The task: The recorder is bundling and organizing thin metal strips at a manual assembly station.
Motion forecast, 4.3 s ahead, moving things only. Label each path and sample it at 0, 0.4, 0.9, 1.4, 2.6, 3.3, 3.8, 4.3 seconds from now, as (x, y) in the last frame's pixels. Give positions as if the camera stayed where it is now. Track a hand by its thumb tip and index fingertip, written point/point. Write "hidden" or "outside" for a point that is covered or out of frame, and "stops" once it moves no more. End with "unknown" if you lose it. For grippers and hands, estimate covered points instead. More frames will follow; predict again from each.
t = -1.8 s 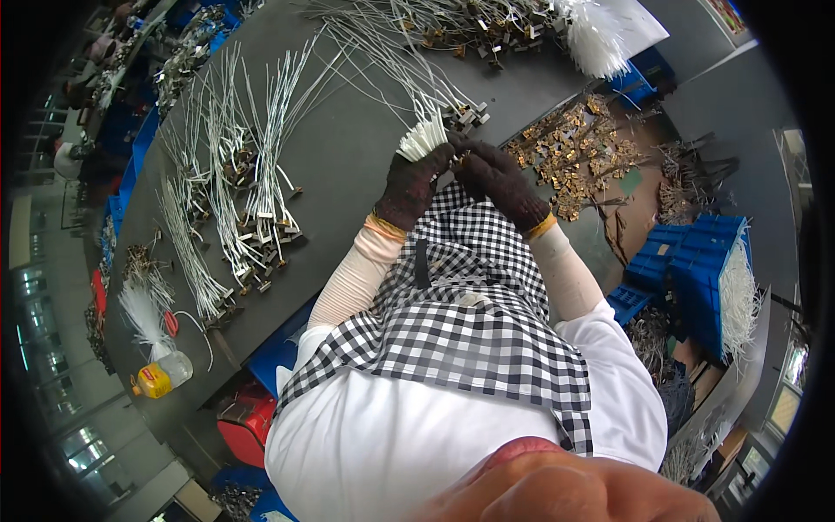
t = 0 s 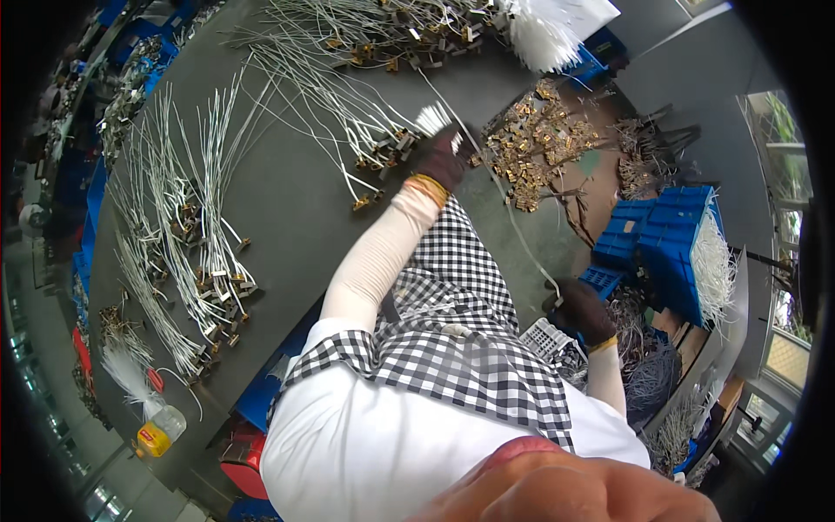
bundle of short white sleeves: (436, 123) (334, 85) (332, 91) (371, 177) (314, 139) (420, 138) (372, 95) (307, 102)
thin metal wire with brass end: (501, 191) (459, 199) (453, 197) (353, 151) hidden hidden hidden hidden
thin metal wire with brass end: hidden hidden hidden hidden hidden (459, 108) (473, 190) (448, 197)
left hand: (466, 146)/(462, 126) (349, 81)/(360, 74) (347, 87)/(360, 80) (394, 188)/(395, 172) (332, 142)/(335, 149) (445, 152)/(444, 151) (417, 109)/(420, 97) (323, 92)/(337, 87)
right hand: (558, 290)/(548, 283) (540, 313)/(533, 306) (547, 321)/(534, 306) (431, 222)/(427, 219) (410, 118)/(424, 104) (499, 169)/(495, 175) (537, 304)/(532, 305) (537, 306)/(532, 308)

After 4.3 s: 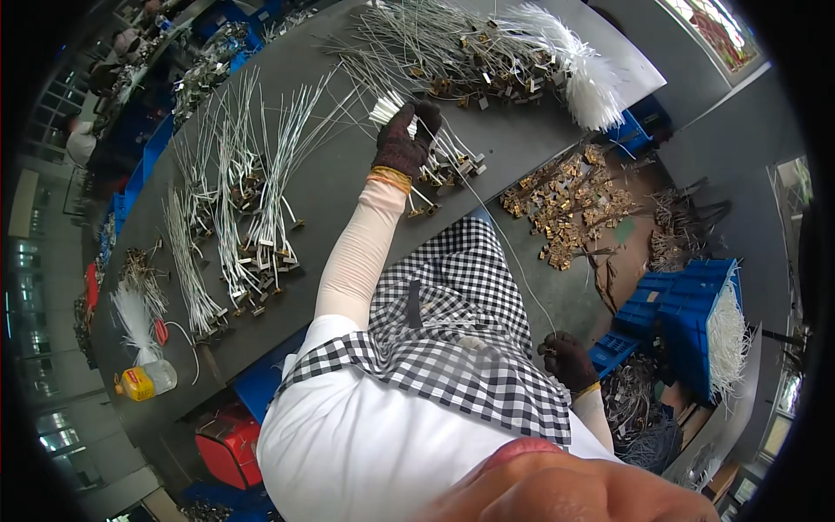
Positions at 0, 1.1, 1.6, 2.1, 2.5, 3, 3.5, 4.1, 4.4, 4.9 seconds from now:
bundle of short white sleeves: (390, 111) (396, 165) (409, 165) (413, 168) (408, 148) (401, 150) (472, 188) (391, 118) (389, 114) (444, 168)
thin metal wire with brass end: (493, 219) (394, 150) (361, 104) (429, 124) (396, 128) hidden hidden hidden hidden hidden
thin metal wire with brass end: hidden hidden hidden hidden hidden hidden (518, 163) (495, 235) (491, 229) (483, 201)
left hand: (405, 106)/(418, 105) (434, 194)/(427, 174) (435, 169)/(443, 171) (437, 177)/(450, 169) (429, 154)/(435, 152) (420, 156)/(422, 165) (486, 201)/(492, 198) (406, 116)/(417, 113) (404, 115)/(415, 112) (464, 179)/(476, 171)
right hand: (554, 340)/(549, 342) (444, 234)/(435, 208) (462, 212)/(469, 188) (455, 208)/(447, 198) (457, 183)/(449, 187) (478, 102)/(490, 98) (562, 249)/(563, 253) (549, 348)/(546, 348) (552, 346)/(549, 346) (516, 268)/(507, 265)

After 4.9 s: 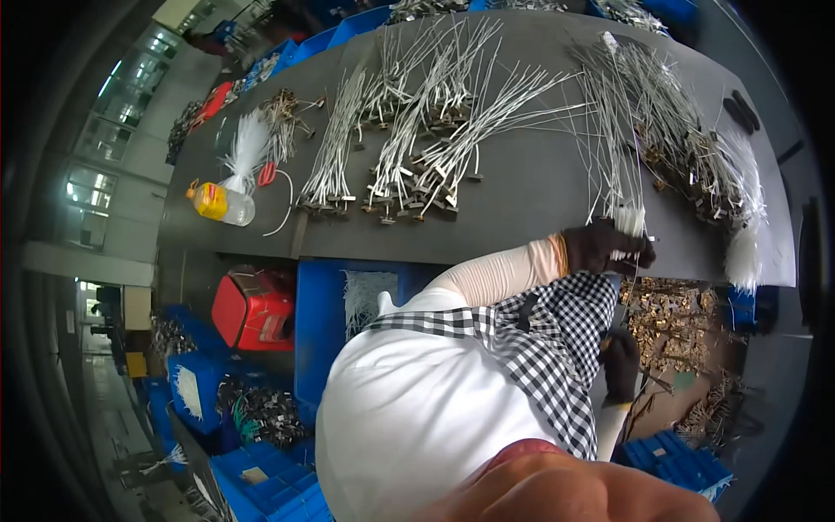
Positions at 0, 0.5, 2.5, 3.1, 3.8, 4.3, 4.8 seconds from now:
bundle of short white sleeves: (629, 224) (599, 193) (634, 174) (609, 133) (607, 238) (616, 194) (591, 173)
thin metal wire with brass end: (634, 271) (617, 168) hidden hidden hidden hidden hidden
thin metal wire with brass end: hidden hidden (640, 296) (636, 288) (631, 187) (614, 119) hidden
left hand: (640, 245)/(648, 245) (611, 213)/(625, 217) (643, 193)/(652, 190) (621, 137)/(631, 138) (618, 257)/(629, 255) (632, 211)/(636, 207) (604, 190)/(603, 196)
right hand: (615, 342)/(610, 334) (618, 260)/(608, 253) (610, 410)/(610, 402) (606, 415)/(606, 407) (620, 275)/(629, 257) (620, 265)/(627, 253) (652, 191)/(656, 177)

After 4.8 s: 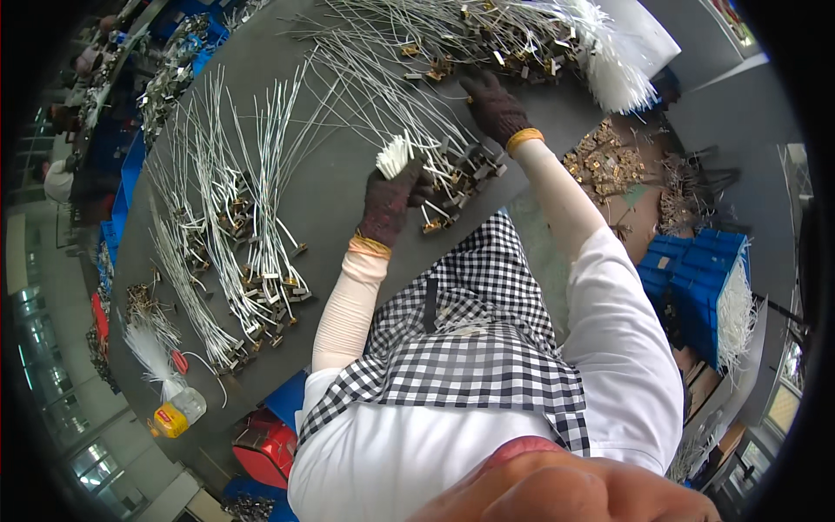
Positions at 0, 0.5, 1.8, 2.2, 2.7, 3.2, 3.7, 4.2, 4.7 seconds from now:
bundle of short white sleeves: (395, 157) (468, 165) (447, 216) (379, 158) (431, 224) (443, 231) (438, 225) (451, 234) (452, 233)
thin metal wire with brass end: (407, 76) (507, 145) (439, 134) (415, 196) (411, 169) (415, 169) (435, 176) (417, 156) (362, 119)
left hand: (420, 162)/(425, 165) (495, 190)/(502, 172) (481, 228)/(495, 214) (397, 150)/(413, 142) (471, 239)/(478, 219) (481, 239)/(491, 229) (479, 227)/(490, 221) (482, 247)/(489, 232) (462, 235)/(459, 215)
right hand: (476, 103)/(471, 86) (579, 255)/(574, 258) (489, 240)/(483, 226) (489, 263)/(482, 255) (483, 269)/(478, 239) (502, 255)/(496, 233) (481, 278)/(480, 225) (480, 267)/(481, 227) (463, 243)/(461, 211)

